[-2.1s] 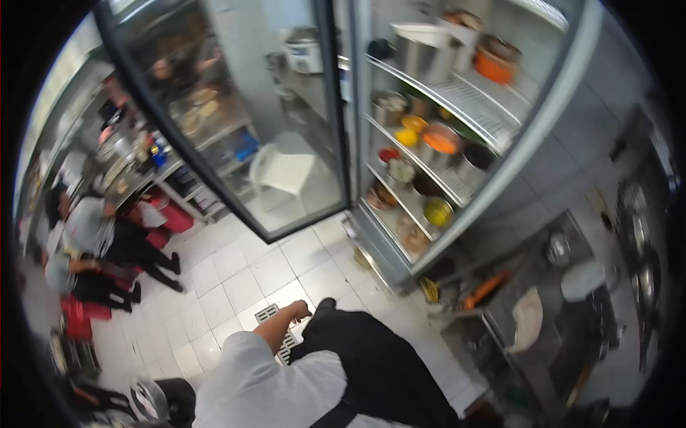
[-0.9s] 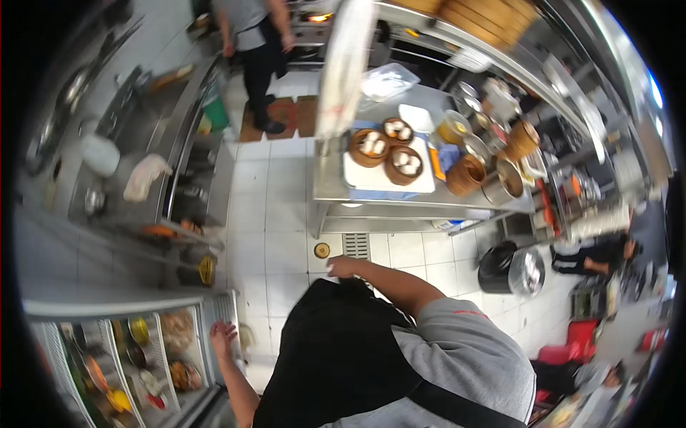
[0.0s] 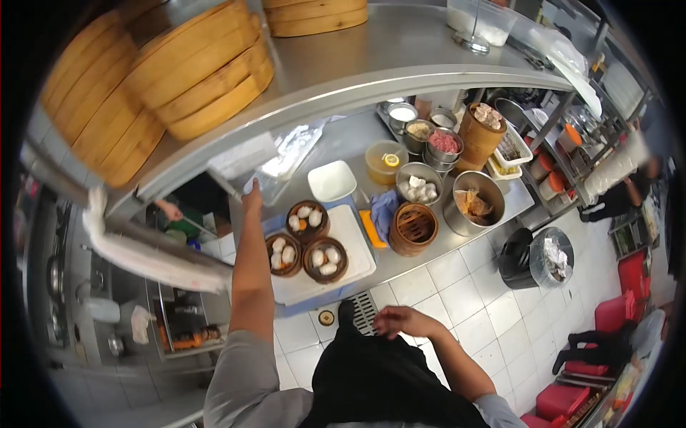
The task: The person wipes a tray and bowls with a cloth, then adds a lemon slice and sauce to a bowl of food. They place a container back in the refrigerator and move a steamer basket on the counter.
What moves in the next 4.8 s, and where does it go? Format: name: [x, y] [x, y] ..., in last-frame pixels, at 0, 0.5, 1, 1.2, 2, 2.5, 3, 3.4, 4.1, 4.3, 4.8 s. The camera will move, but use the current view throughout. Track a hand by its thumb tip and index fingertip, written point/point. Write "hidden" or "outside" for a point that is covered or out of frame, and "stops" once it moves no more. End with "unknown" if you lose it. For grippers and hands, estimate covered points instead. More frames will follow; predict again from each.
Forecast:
clear rectangular dumpling container: [287, 152] hidden hidden hidden hidden [480, 278] [525, 289] [541, 240] [543, 216] [539, 216] [544, 220]
clear rectangular plastic lid: [270, 182] hidden hidden hidden [386, 166] [489, 278] [534, 291] [547, 236] [546, 212] stops
left hand: [254, 174]/[248, 186] [250, 174]/[239, 179] [237, 186]/[235, 190] [235, 188]/[234, 191] unknown
right hand: [384, 322]/[376, 318] [306, 216]/[302, 213] [277, 178]/[279, 193] [280, 175]/[284, 195] [418, 189]/[416, 180] [500, 318]/[502, 305] [530, 330]/[530, 318] [555, 275]/[553, 264] [562, 243]/[557, 238] [561, 241]/[555, 232] [565, 240]/[557, 227]

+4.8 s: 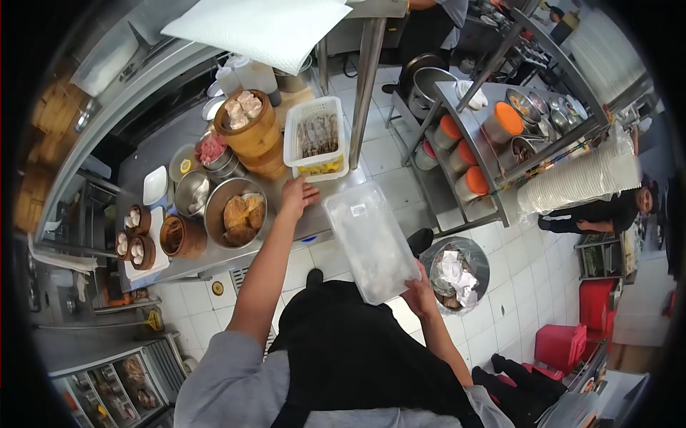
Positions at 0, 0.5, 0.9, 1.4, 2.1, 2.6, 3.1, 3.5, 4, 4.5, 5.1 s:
clear rectangular dumpling container: [371, 244] [360, 243] [347, 231] [323, 195] stops
clear rectangular plastic lid: [371, 241] [360, 239] [347, 227] [322, 189] stops
white paper napkin: [266, 28] [266, 28] [266, 28] [266, 28] [251, 206] [136, 363] [96, 325] [89, 288] [106, 256] [103, 252] [89, 278]
stacked white food trays: [316, 137] [319, 140] [313, 127] [315, 140] [309, 152] stops
left hand: [304, 172]/[305, 176] [300, 168]/[297, 163] [296, 156]/[296, 152] [299, 182]/[294, 175] [275, 233]/[279, 224] [188, 332]/[188, 322] [124, 309]/[121, 304] [120, 274]/[117, 267] [132, 223]/[130, 216] [132, 225]/[129, 214] [122, 264]/[118, 255]
right hand: [409, 281]/[410, 256] [398, 278]/[398, 260] [387, 267]/[388, 250] [363, 214]/[375, 196] [300, 202]/[285, 191] [187, 352]/[176, 349] [135, 239]/[133, 231] [130, 226]/[128, 222] [138, 221]/[134, 217] [140, 237]/[141, 230] [140, 239]/[134, 230]

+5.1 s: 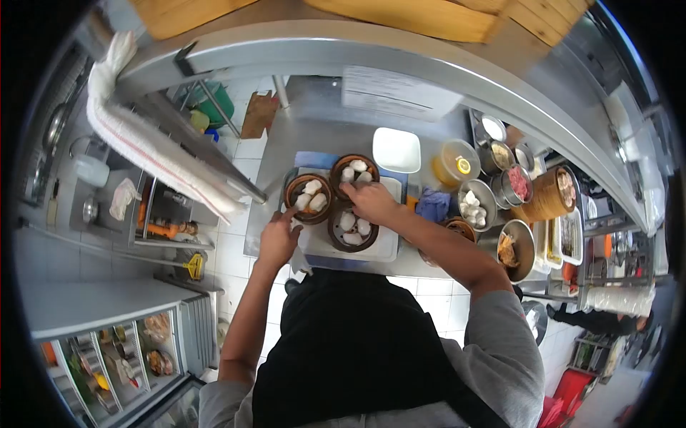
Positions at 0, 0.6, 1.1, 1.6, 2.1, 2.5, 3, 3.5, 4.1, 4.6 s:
white paper napkin: [298, 255] [278, 249] [276, 295] [272, 314] [240, 258] [340, 272] [453, 265] [543, 271] [483, 290] [296, 311]
small bamboo steamer basket of dumplings: [310, 198] [309, 198] [293, 155] [318, 91] [325, 90] stops
small bamboo steamer basket of dumplings: [355, 175] [353, 173] [339, 135] [353, 112] [364, 95] stops
small bamboo steamer basket of dumplings: [354, 228] [352, 227] [335, 188] [337, 118] stops
left hand: [300, 225]/[296, 208] [265, 232]/[261, 219] [247, 272]/[243, 266] [236, 299]/[231, 292] [238, 262]/[231, 237] [320, 263]/[323, 257] [483, 320]/[496, 299] [576, 316]/[582, 302] [519, 312]/[513, 301] [299, 313]/[300, 310]
right hand: [357, 206]/[347, 187] [345, 206]/[327, 196] [328, 164]/[315, 154] [339, 99]/[331, 92] [302, 180]/[294, 171] [367, 295]/[371, 285] [496, 319]/[503, 312] [587, 312]/[592, 294] [523, 296]/[524, 286] [393, 361]/[397, 356]

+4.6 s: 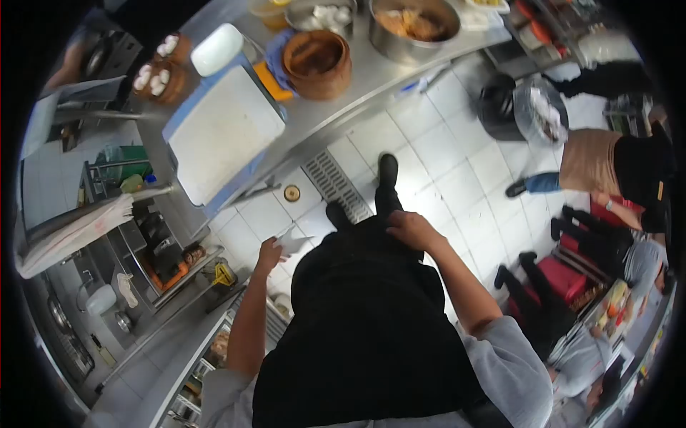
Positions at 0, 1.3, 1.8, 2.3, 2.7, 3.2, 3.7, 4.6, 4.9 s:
white paper napkin: [292, 242] [269, 105] [219, 107] [220, 118] [221, 127] [232, 171] [278, 155] hidden hidden
round clear tub of fried food: hidden hidden hidden hidden hidden [275, 125] [378, 99] hidden hidden
left hand: [282, 243]/[283, 239] [271, 106]/[267, 90] [227, 89]/[215, 89] [224, 83]/[216, 83] [221, 95]/[212, 93] [227, 139]/[224, 140] [279, 142]/[275, 139] [235, 147]/[230, 140] [248, 113]/[245, 105]
right hand: [390, 227]/[394, 219] [346, 254]/[346, 252] [340, 195]/[339, 193] [254, 88]/[264, 76] [257, 82]/[260, 77] [276, 131]/[285, 112] [382, 102]/[394, 96] [359, 37]/[354, 35] [371, 49]/[366, 48]

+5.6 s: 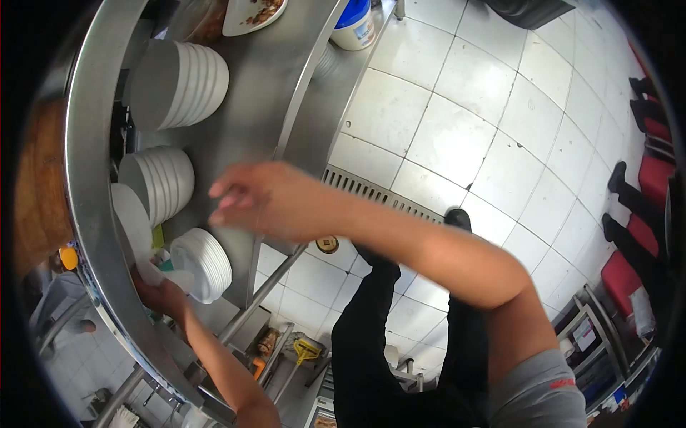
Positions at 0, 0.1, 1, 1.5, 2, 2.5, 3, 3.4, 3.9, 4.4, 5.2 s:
white paper napkin: [166, 277] [174, 293] hidden hidden outside outside [139, 357] [130, 371] [139, 376] hidden hidden
round white bowl: [129, 223] [139, 242] [360, 417] [93, 321] [86, 326] [86, 326] [86, 326] [86, 326] [86, 326] [139, 379] [100, 352]
small round white plate: [194, 265] [194, 265] hidden hidden outside [160, 384] [144, 380] [144, 380] [144, 380] hidden hidden
left hand: [150, 265]/[136, 256] [167, 282]/[151, 277] [218, 290]/[219, 285] [231, 297]/[229, 284] outside/[256, 416] outside/[153, 419] [133, 361]/[138, 351] [138, 377]/[129, 373] [159, 392]/[147, 382] [165, 384]/[166, 373] [126, 358]/[122, 335]
right hand: [221, 218]/[225, 190] [188, 253]/[198, 213] [419, 423]/[399, 357] [82, 306]/[84, 279] outside/[257, 411] [144, 381]/[146, 360] [145, 400]/[124, 384] [165, 396]/[149, 385] [90, 332]/[97, 296] [137, 391]/[130, 363] [84, 367]/[74, 331]

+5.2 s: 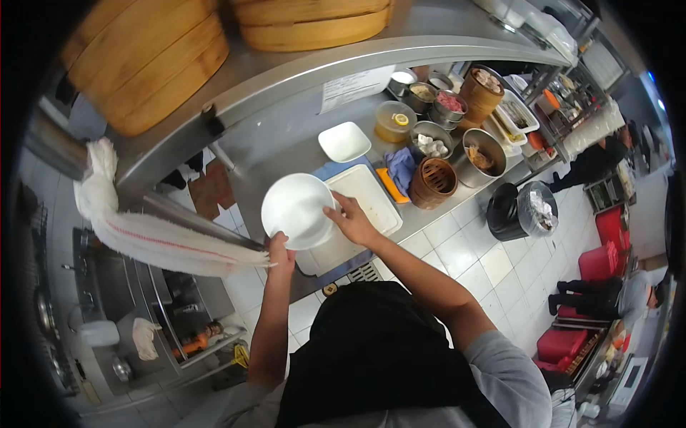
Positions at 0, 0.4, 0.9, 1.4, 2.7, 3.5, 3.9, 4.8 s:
round white bowl: [299, 211] [268, 145] [270, 149] hidden hidden hidden hidden [533, 158]
left hand: [285, 232]/[282, 219] [266, 155]/[275, 155] [257, 152]/[243, 166] [542, 198]/[544, 182] [508, 244]/[501, 240] [542, 215]/[541, 217] [558, 243]/[554, 245] [549, 271]/[544, 275]
right hand: [328, 207]/[333, 190] [392, 248]/[394, 236] [470, 347]/[469, 355] [514, 264]/[511, 264] [555, 299]/[556, 298] [569, 257]/[566, 258] [573, 230]/[572, 224] [562, 231]/[558, 230]

